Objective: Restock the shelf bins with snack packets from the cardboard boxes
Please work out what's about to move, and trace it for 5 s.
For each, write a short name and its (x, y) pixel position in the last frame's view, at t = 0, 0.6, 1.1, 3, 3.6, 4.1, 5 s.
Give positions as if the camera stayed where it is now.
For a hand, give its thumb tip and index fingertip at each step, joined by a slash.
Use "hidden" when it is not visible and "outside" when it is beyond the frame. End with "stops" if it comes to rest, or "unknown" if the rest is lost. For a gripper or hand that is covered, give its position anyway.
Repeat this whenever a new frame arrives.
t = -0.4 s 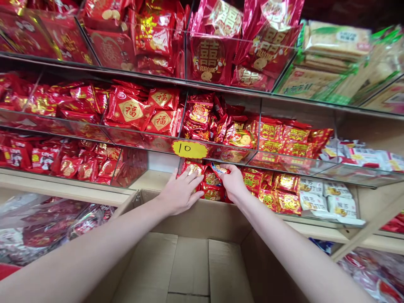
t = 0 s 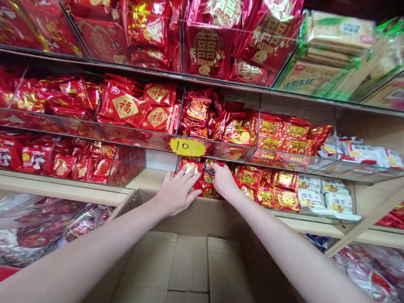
red and gold snack packet: hidden hidden hidden hidden (195, 193) (185, 209) (196, 199)
left hand: (201, 191)/(202, 175) (198, 191)/(200, 176) (197, 190)/(197, 174) (193, 202)/(198, 190) (194, 186)/(198, 181) (194, 188)/(206, 196) (199, 202)/(199, 187)
right hand: (215, 176)/(209, 169) (214, 165)/(211, 165) (215, 169)/(214, 171) unknown

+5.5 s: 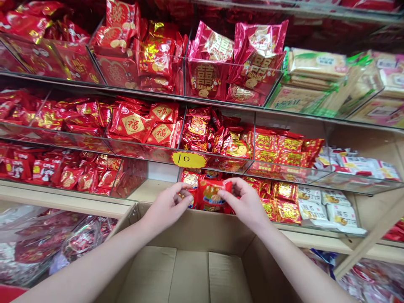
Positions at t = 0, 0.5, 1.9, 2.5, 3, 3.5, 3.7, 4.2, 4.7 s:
red and gold snack packet: (213, 195) (210, 185) stops
red and gold snack packet: hidden hidden hidden hidden hidden outside (189, 236) (197, 219) (197, 217)
left hand: (194, 199)/(196, 191) (195, 215)/(196, 197) (193, 229)/(196, 204) (188, 204)/(194, 191) (189, 205)/(193, 196) (190, 202)/(193, 194) (183, 184)/(191, 182) (198, 209)/(203, 203) (194, 196)/(201, 208)
right hand: (219, 194)/(220, 188) (220, 184)/(219, 177) (218, 196)/(210, 192) unknown

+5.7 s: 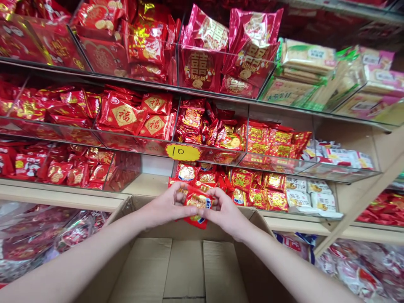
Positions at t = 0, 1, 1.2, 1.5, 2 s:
red and gold snack packet: (198, 206) (207, 175) (206, 174) stops
right hand: (199, 212)/(203, 198) (216, 174)/(217, 173) (216, 174)/(217, 175) (214, 173)/(216, 177) (206, 172)/(204, 167)

